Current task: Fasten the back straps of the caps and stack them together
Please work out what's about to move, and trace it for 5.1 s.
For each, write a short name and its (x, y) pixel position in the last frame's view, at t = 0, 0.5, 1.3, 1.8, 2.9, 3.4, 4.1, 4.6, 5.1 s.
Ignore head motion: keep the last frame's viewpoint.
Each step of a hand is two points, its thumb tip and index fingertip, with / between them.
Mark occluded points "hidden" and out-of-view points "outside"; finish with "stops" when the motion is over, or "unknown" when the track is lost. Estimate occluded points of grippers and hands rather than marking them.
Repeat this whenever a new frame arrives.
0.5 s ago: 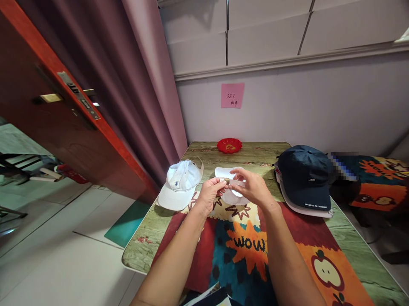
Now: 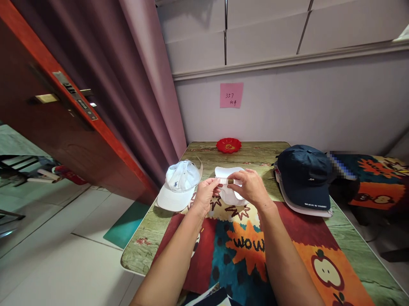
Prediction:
left hand: (223, 179)/(222, 183) (218, 182)/(216, 184) (227, 189)/(227, 179) (228, 188)/(230, 185) (230, 184)/(226, 186) (218, 178)/(221, 173) (217, 171)/(215, 171) (199, 167)/(221, 163) (210, 162)/(227, 158)
right hand: (228, 185)/(228, 180) (245, 180)/(242, 182) (235, 183)/(236, 188) (233, 183)/(235, 188) (248, 174)/(245, 182) (269, 186)/(254, 177) (254, 175)/(248, 171) (248, 164)/(238, 161) (252, 165)/(235, 163)

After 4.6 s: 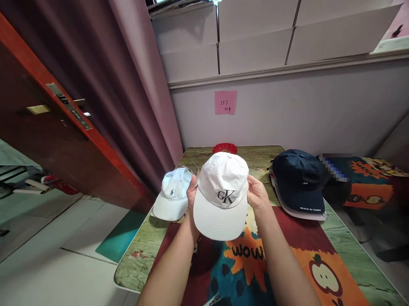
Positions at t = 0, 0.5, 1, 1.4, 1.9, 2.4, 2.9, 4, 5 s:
white CK logo cap: (222, 192) (228, 185) (228, 186) (309, 127) (295, 171) (294, 168) (295, 171) (299, 176) (299, 176)
left hand: (196, 175)/(217, 171) (206, 171)/(223, 165) (207, 174)/(223, 174) (230, 207)/(230, 209) (231, 210)/(232, 212) (231, 210)/(232, 212) (231, 212)/(232, 213) (232, 217)/(234, 217) (171, 173)/(172, 175)
right hand: (244, 171)/(234, 168) (248, 172)/(232, 171) (246, 196)/(245, 186) (321, 156)/(325, 152) (316, 185)/(318, 186) (293, 177)/(330, 174) (285, 181)/(312, 182) (232, 184)/(231, 185) (230, 183)/(229, 186)

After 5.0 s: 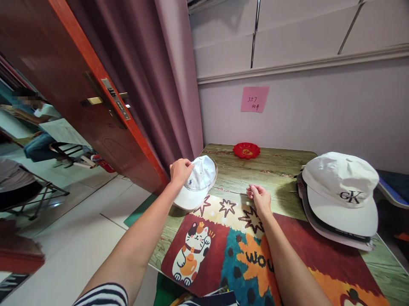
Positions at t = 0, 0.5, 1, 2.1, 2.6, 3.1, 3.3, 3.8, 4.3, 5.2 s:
pale blue Polo logo cap: (197, 180) (229, 180) (249, 199) (247, 205) (246, 194) (253, 186) (249, 195) (250, 195) (252, 196) (253, 197)
left hand: (192, 165)/(193, 167) (220, 158)/(217, 160) (224, 186)/(239, 191) (205, 175)/(233, 171) (224, 163)/(236, 167) (232, 181)/(235, 179) (229, 192)/(233, 191) (237, 193)/(239, 184) (235, 195)/(234, 188) (238, 187)/(242, 182)
right hand: (249, 184)/(248, 187) (253, 178)/(236, 174) (281, 176)/(252, 169) (284, 179)/(253, 171) (278, 172)/(267, 170) (273, 187)/(272, 185) (269, 202)/(265, 199) (256, 189)/(258, 190) (258, 182)/(260, 182) (256, 180)/(255, 185)

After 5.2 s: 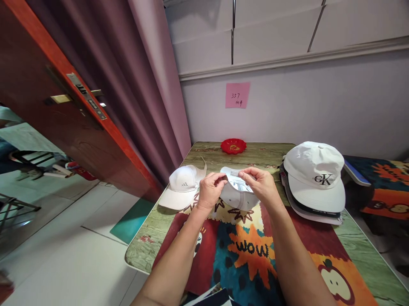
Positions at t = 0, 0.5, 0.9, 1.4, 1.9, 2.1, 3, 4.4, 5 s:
right hand: (240, 173)/(240, 177) (241, 172)/(242, 182) (239, 174)/(238, 182) (237, 176)/(236, 183) (242, 174)/(241, 181) (237, 179)/(237, 183) (237, 179)/(237, 185) (235, 180)/(236, 185) (238, 181)/(241, 186)

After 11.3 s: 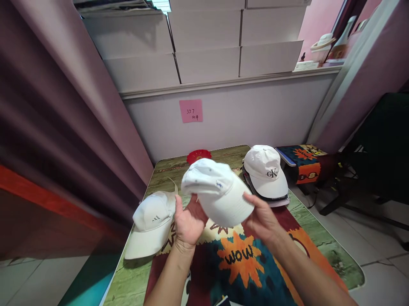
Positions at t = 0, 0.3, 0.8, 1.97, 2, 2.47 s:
pale blue Polo logo cap: (216, 190) (257, 137) (266, 168) (264, 172) (264, 176) (264, 176)
left hand: (181, 195)/(198, 187) (200, 200)/(213, 198) (206, 204)/(213, 203) (191, 217)/(193, 216) (186, 216)/(188, 215) (168, 211)/(141, 205)
right hand: (241, 195)/(236, 188) (281, 154)/(278, 148) (281, 181)/(284, 183) (259, 182)/(291, 170) (259, 183)/(292, 170) (211, 201)/(217, 186)

